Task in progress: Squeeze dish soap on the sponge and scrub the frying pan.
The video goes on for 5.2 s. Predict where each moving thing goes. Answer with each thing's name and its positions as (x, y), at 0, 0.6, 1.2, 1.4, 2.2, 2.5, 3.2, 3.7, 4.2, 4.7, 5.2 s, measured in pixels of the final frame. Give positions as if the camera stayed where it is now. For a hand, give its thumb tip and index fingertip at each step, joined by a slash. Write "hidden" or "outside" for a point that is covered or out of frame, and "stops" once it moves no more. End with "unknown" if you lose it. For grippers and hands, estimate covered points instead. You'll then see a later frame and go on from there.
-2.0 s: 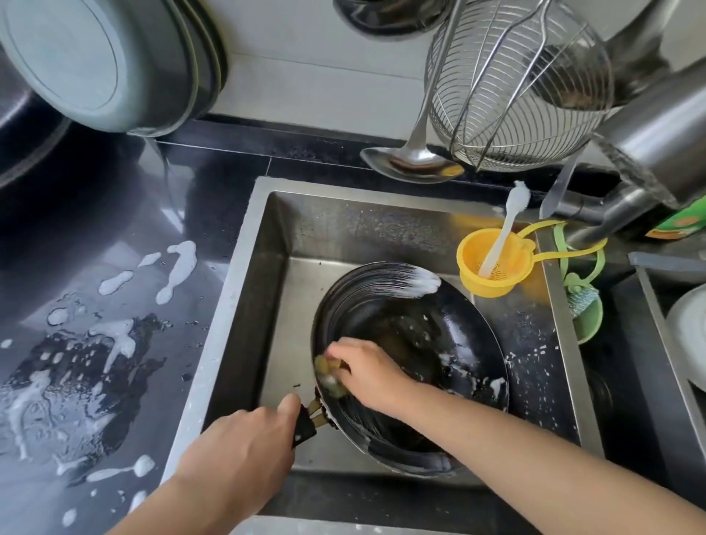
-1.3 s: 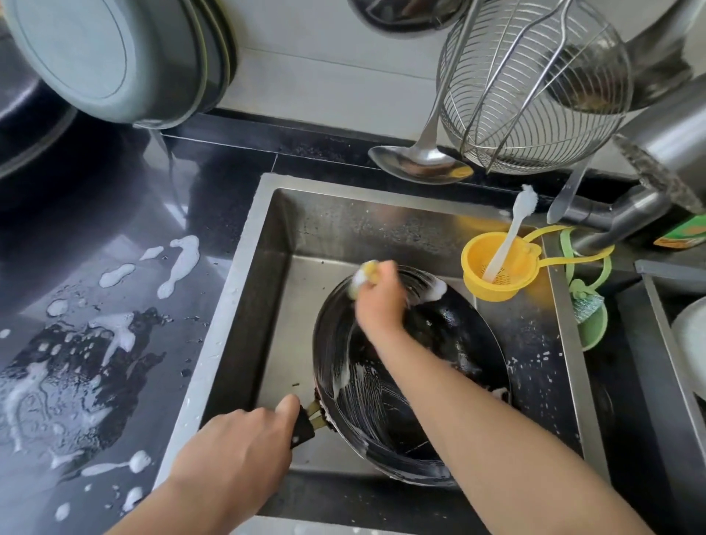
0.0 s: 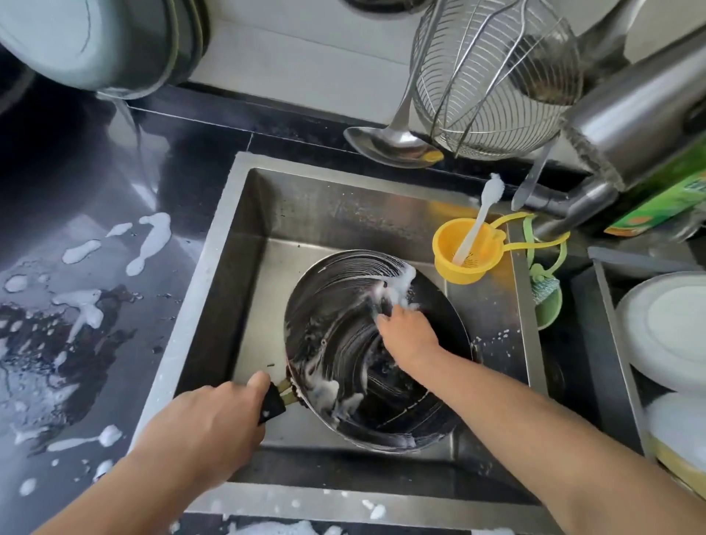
red and black frying pan: (375, 350) (377, 359) (373, 357) (376, 358) (385, 358) (381, 360) stops
yellow soapy sponge: (392, 303) (410, 282) (431, 321) (423, 434) (335, 377) (393, 351) (312, 362) (372, 413) (379, 308) (305, 375) (368, 274)
left hand: (267, 411)/(257, 400) (267, 408)/(261, 398) (260, 408)/(260, 398) (260, 413)/(261, 400) (262, 415)/(261, 401) (261, 414)/(259, 402) (259, 419)/(259, 401) (256, 425)/(255, 407) (259, 416)/(254, 405) (251, 417)/(257, 406) (253, 414)/(256, 405)
right hand: (396, 325)/(383, 307) (411, 320)/(409, 297) (444, 342)/(435, 334) (438, 428)/(437, 426) (350, 373)/(342, 369) (411, 353)/(399, 345) (328, 366)/(315, 358) (386, 410)/(372, 404) (394, 311)/(389, 305) (324, 379)/(314, 384) (375, 273)/(373, 270)

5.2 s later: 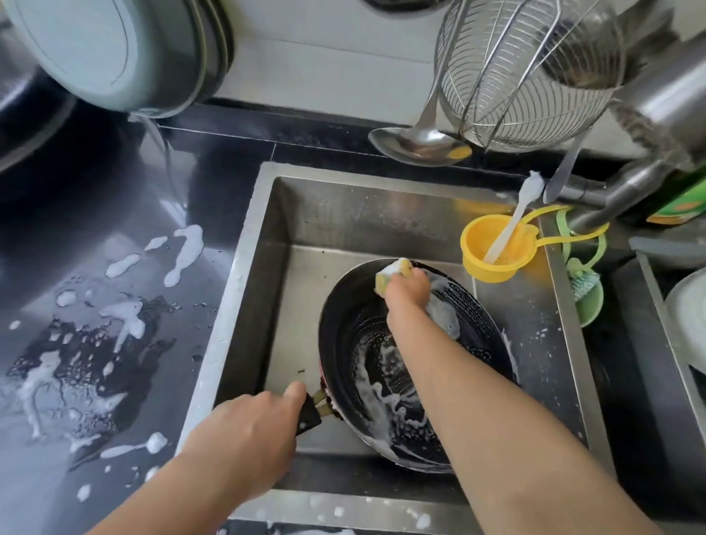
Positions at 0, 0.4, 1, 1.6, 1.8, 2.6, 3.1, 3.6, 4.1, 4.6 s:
red and black frying pan: (413, 365) (413, 365) (413, 363) (414, 365) (419, 358) (359, 380) (366, 370) (372, 371) (349, 362) (351, 359)
yellow soapy sponge: (393, 276) (336, 315) (323, 306) (418, 461) (430, 448) (335, 449) (449, 428) (450, 424) (418, 324) (271, 336)
left hand: (288, 420)/(291, 410) (286, 423)/(294, 408) (282, 419)/(291, 408) (287, 430)/(296, 405) (285, 423)/(299, 396) (214, 451)/(229, 436) (217, 429)/(230, 422) (226, 438)/(246, 418) (190, 428)/(215, 419) (219, 365)/(225, 360)
right hand: (400, 275)/(397, 272) (335, 322)/(330, 314) (327, 316)/(322, 311) (440, 470)/(409, 443) (450, 464)/(426, 449) (357, 467)/(353, 449) (464, 412)/(474, 392) (452, 429)/(466, 426) (422, 330)/(423, 331) (271, 320)/(264, 334)

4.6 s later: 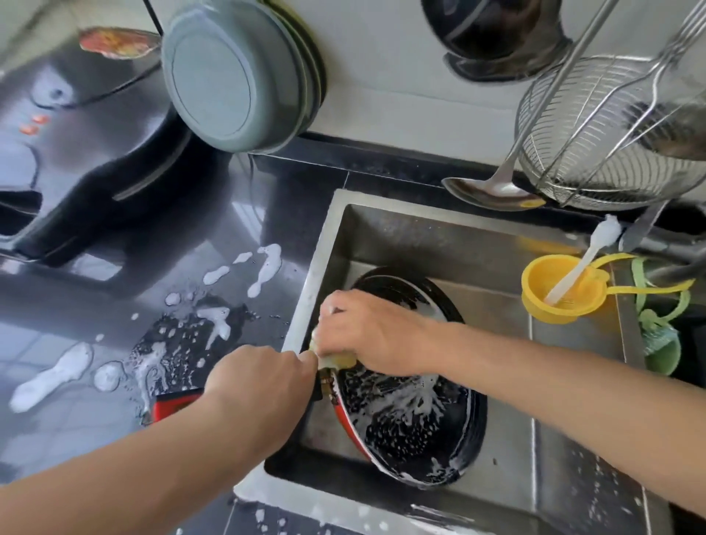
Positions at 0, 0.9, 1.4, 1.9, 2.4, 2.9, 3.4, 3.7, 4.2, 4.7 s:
red and black frying pan: (406, 386) (407, 381) (426, 391) (437, 381) (436, 382) (438, 369) (417, 377) (403, 380) (403, 372) (392, 385)
yellow soapy sponge: (333, 353) (472, 436) (499, 465) (426, 417) (523, 383) (494, 367) (469, 309) (441, 300) (466, 285) (451, 279)
left hand: (291, 375)/(296, 371) (281, 388)/(294, 378) (315, 450)/(327, 429) (385, 496)/(381, 506) (380, 504)/(380, 502) (374, 506)/(367, 492) (313, 525)/(300, 500) (297, 532)/(284, 509) outside/(264, 516) outside
right hand: (335, 338)/(328, 350) (485, 443)/(483, 449) (514, 467)/(492, 466) (428, 419)/(421, 427) (531, 385)/(535, 397) (498, 383)/(497, 387) (485, 332)/(474, 313) (459, 313)/(449, 295) (482, 300)/(461, 280) (457, 286)/(439, 285)

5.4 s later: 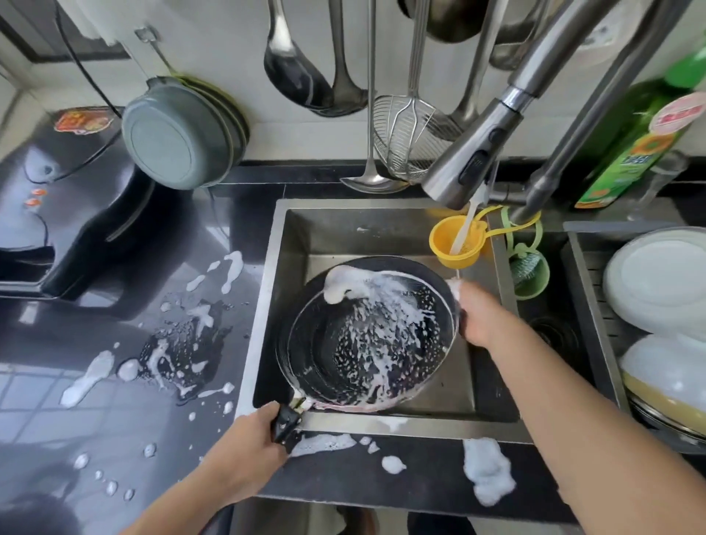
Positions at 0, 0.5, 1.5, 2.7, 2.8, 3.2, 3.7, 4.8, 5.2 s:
red and black frying pan: (368, 333) (340, 294) (388, 356) (368, 361) (367, 363) (359, 355) (344, 344) (354, 365) (357, 370)
yellow soapy sponge: (455, 290) (441, 255) (370, 285) (431, 327) (380, 311) (448, 341) (431, 304) (434, 314) (435, 318)
left hand: (273, 449)/(272, 435) (182, 394)/(191, 373) (309, 278)/(311, 282) (234, 321)/(251, 323) (240, 317)/(256, 322) (212, 337)/(233, 336) (177, 402)/(199, 376) (191, 462)/(196, 445) (192, 465)/(201, 435)
right hand: (439, 286)/(429, 296) (422, 249)/(440, 238) (364, 298)/(363, 313) (420, 334)/(417, 331) (383, 330)/(378, 334) (435, 331)/(429, 341) (431, 313)/(427, 298) (426, 312)/(414, 302) (428, 313)/(413, 318)

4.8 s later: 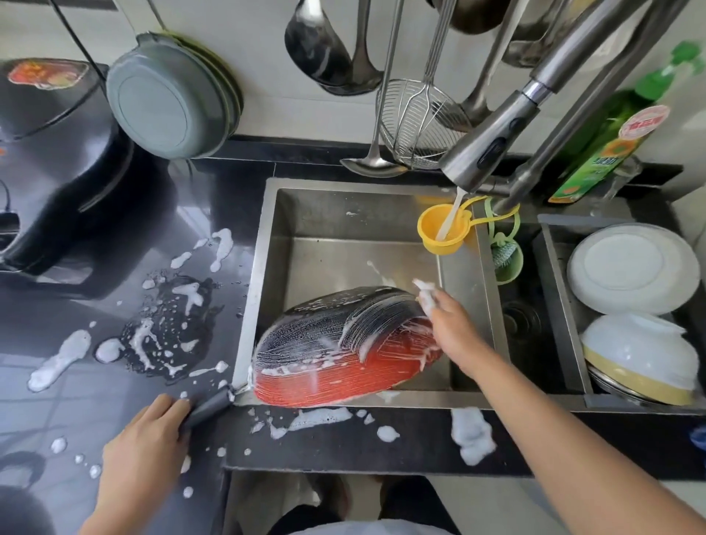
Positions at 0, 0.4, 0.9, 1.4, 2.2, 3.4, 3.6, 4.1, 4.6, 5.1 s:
red and black frying pan: (345, 345) (346, 350) (338, 326) (350, 274) (381, 297) (381, 290) stops
yellow soapy sponge: (426, 295) (426, 299) (437, 318) (430, 317) (421, 315) (408, 281) (388, 341) (369, 306) (370, 306) (355, 327)
left hand: (181, 444)/(188, 426) (181, 447)/(192, 417) (183, 418)/(184, 412) (226, 380)/(218, 380) (279, 347)/(271, 339) (314, 342)/(290, 346) stops
right hand: (420, 293)/(406, 284) (419, 295)/(405, 299) (428, 305)/(418, 305) (427, 290)/(411, 287) (421, 309)/(415, 306) (413, 282)/(412, 286) (399, 336)/(391, 344) (388, 309)/(374, 309) (389, 311)/(369, 303) (380, 329)/(355, 322)

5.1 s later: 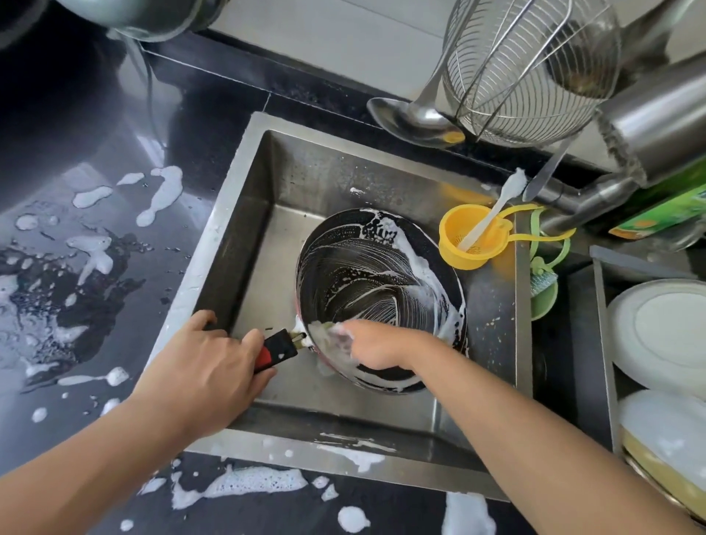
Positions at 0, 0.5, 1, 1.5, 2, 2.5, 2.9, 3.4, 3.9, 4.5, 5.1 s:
red and black frying pan: (381, 300) (379, 300) (379, 299) (379, 301) (356, 318) (348, 325) (349, 326) (346, 323) (347, 326) (357, 316) (377, 317)
yellow soapy sponge: (332, 340) (365, 372) (370, 354) (337, 234) (293, 253) (329, 224) (336, 233) (399, 361) (388, 323) (386, 396) (337, 384)
left hand: (271, 361)/(236, 358) (269, 362)/(238, 360) (271, 362)/(238, 360) (272, 364)/(238, 361) (234, 381)/(196, 377) (224, 392)/(182, 386) (223, 392)/(185, 389) (223, 390)/(181, 390) (230, 390)/(185, 389) (243, 377)/(204, 384) (257, 378)/(226, 376)
right hand: (365, 350)/(334, 332) (400, 378)/(380, 389) (387, 361)/(381, 370) (348, 273)/(335, 240) (307, 297)/(293, 269) (343, 239)/(342, 227) (344, 236)/(337, 230) (419, 366)/(418, 372) (415, 341)/(406, 346) (403, 405)/(378, 402) (347, 396)/(327, 392)

